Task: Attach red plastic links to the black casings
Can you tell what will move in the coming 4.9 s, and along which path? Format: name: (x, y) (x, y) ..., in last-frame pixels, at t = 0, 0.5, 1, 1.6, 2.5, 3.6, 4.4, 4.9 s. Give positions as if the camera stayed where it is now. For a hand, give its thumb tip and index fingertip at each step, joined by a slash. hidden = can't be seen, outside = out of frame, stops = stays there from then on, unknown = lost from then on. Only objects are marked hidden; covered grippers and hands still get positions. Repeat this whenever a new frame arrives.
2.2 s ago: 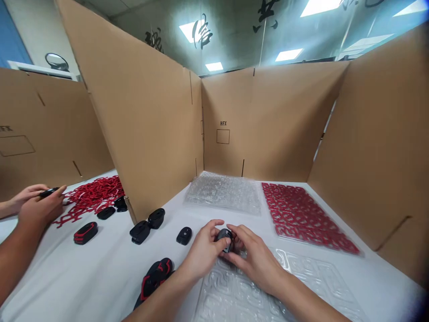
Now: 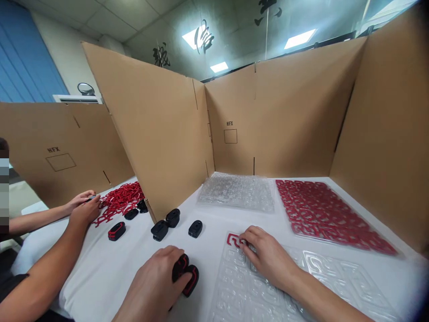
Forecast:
black plastic casing: hidden (220, 305) (223, 321) (240, 222) (244, 230) (234, 228) (243, 236) (244, 237)
red plastic link: hidden hidden hidden (244, 223) (252, 227) hidden hidden hidden
left hand: (182, 269)/(185, 262) (205, 261)/(208, 246) (224, 292)/(222, 277) (248, 222)/(241, 210) (252, 237)/(246, 226) (244, 225)/(239, 222) (253, 242)/(246, 226) (252, 244)/(248, 227)
right hand: (243, 242)/(237, 246) (244, 247)/(239, 248) (244, 248)/(238, 248) (252, 227)/(244, 220) (251, 222)/(250, 225) (243, 241)/(242, 239) (249, 246)/(245, 244) (259, 244)/(243, 223)

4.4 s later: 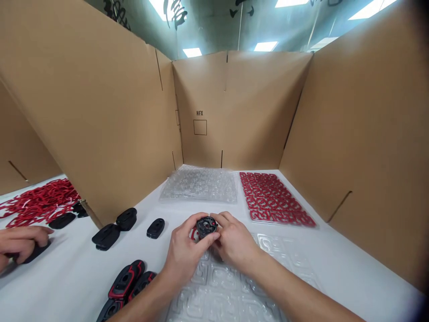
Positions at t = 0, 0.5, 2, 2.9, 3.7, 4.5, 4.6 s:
black plastic casing: (206, 228) (208, 229) (207, 229) (201, 222) (207, 236) (209, 219) (210, 222)
red plastic link: hidden hidden (213, 219) (212, 221) (219, 237) (222, 228) (222, 233)
left hand: (215, 233)/(209, 218) (215, 235)/(212, 219) (216, 230)/(219, 229) (204, 212)/(208, 225) (215, 235)/(215, 244) (210, 223)/(215, 219) (211, 223)/(216, 220)
right hand: (212, 237)/(208, 235) (221, 233)/(208, 214) (217, 214)/(219, 232) (214, 217)/(213, 229) (220, 240)/(223, 251) (223, 238)/(226, 250) (225, 241)/(226, 252)

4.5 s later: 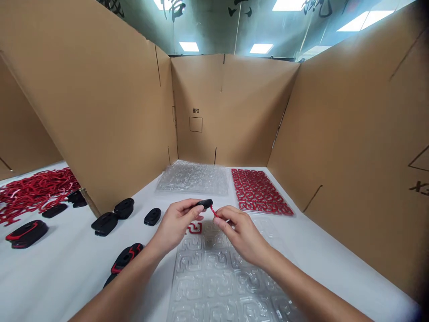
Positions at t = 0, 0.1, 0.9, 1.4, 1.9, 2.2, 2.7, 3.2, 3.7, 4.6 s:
black plastic casing: (204, 205) (205, 207) (218, 227) (221, 228) (221, 227) (218, 224) (220, 228) (220, 229) (220, 229) (224, 236)
red plastic link: (214, 213) (215, 217) (228, 230) (232, 235) (228, 235) (228, 233) (232, 229) (230, 232) stops
left hand: (205, 208)/(209, 205) (206, 208)/(210, 206) (218, 222)/(223, 227) (219, 224)/(222, 228) (222, 226)/(223, 231) (217, 220)/(218, 224) (220, 223)/(219, 228) (221, 227)/(220, 230) (220, 222)/(221, 229) (226, 245)/(224, 227)
right hand: (216, 220)/(218, 230) (217, 223)/(217, 231) (231, 232)/(231, 246) (237, 241)/(229, 249) (232, 242)/(229, 250) (235, 240)/(228, 246) (239, 229)/(229, 234) (235, 235)/(229, 244) (236, 235)/(229, 241) (235, 240)/(226, 235)

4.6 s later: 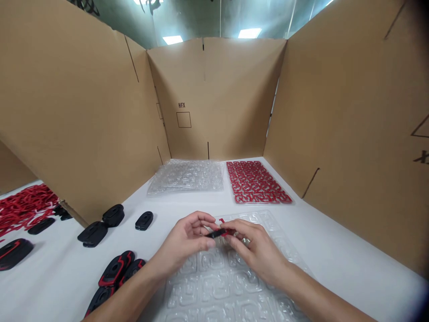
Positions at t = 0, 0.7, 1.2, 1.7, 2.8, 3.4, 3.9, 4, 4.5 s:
black plastic casing: (216, 233) (222, 244) (221, 249) (220, 247) (218, 248) (218, 246) (218, 246) (218, 246) (213, 238)
red plastic link: (223, 228) (229, 231) (228, 236) (226, 236) (227, 236) (228, 233) stops
left hand: (217, 243)/(216, 224) (209, 252)/(227, 249) (224, 252)/(222, 235) (224, 246)/(227, 234) (220, 245)/(224, 234) (219, 248)/(225, 232) (219, 248)/(225, 233) (220, 247)/(225, 233) (223, 243)/(227, 230)
right hand: (229, 237)/(218, 232) (232, 224)/(231, 223) (235, 231)/(227, 230) (233, 228)/(225, 227) (234, 229)/(225, 230) (233, 228)/(226, 228) (233, 228)/(226, 227) (233, 228)/(226, 228) (228, 227)/(224, 220)

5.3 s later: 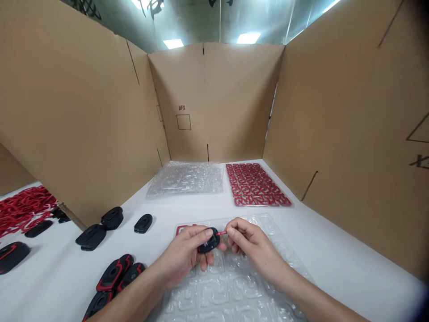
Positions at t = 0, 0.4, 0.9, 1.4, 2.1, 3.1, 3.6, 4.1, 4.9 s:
red plastic link: (223, 233) (221, 230) (223, 237) (216, 244) (222, 249) (223, 232) (228, 233) (231, 230) (231, 238)
left hand: (216, 229)/(221, 241) (214, 226)/(218, 237) (218, 231)/(218, 243) (217, 231)/(218, 230) (219, 237)/(220, 238) (216, 235)/(215, 235) (218, 234)/(219, 239) (218, 235)/(221, 234) (216, 240)/(221, 229)
right hand: (227, 227)/(227, 239) (227, 228)/(220, 228) (225, 233)/(226, 241) (223, 249)/(218, 251) (220, 252)/(225, 257) (229, 238)/(224, 223) (227, 231)/(226, 243) (229, 229)/(229, 234) (227, 243)/(227, 244)

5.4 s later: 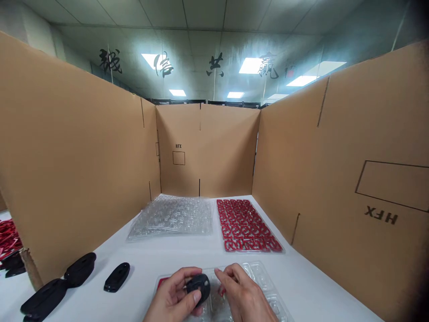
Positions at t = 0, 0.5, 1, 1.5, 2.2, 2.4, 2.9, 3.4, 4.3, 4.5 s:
black plastic casing: (198, 288) (200, 288) (192, 287) (197, 291) (194, 294) (192, 290) (198, 293) (197, 299) (167, 268) (172, 272)
red plastic link: (218, 291) (219, 286) (215, 280) (210, 286) (212, 283) (211, 289) (214, 296) (214, 298) (217, 274) (215, 279)
left hand: (200, 293)/(202, 274) (204, 302)/(202, 275) (184, 296)/(195, 296) (192, 301)/(204, 295) (197, 303)/(199, 273) (197, 300)/(202, 270) (199, 289)/(212, 287) (198, 282)/(208, 288) (170, 256)/(171, 261) (175, 259)/(176, 265)
right hand: (225, 291)/(209, 281) (215, 282)/(214, 287) (216, 287)/(212, 286) (208, 296)/(206, 309) (212, 293)/(205, 302) (212, 299)/(205, 312) (215, 288)/(209, 298) (215, 285)/(212, 286) (218, 276)/(220, 271) (216, 278)/(218, 279)

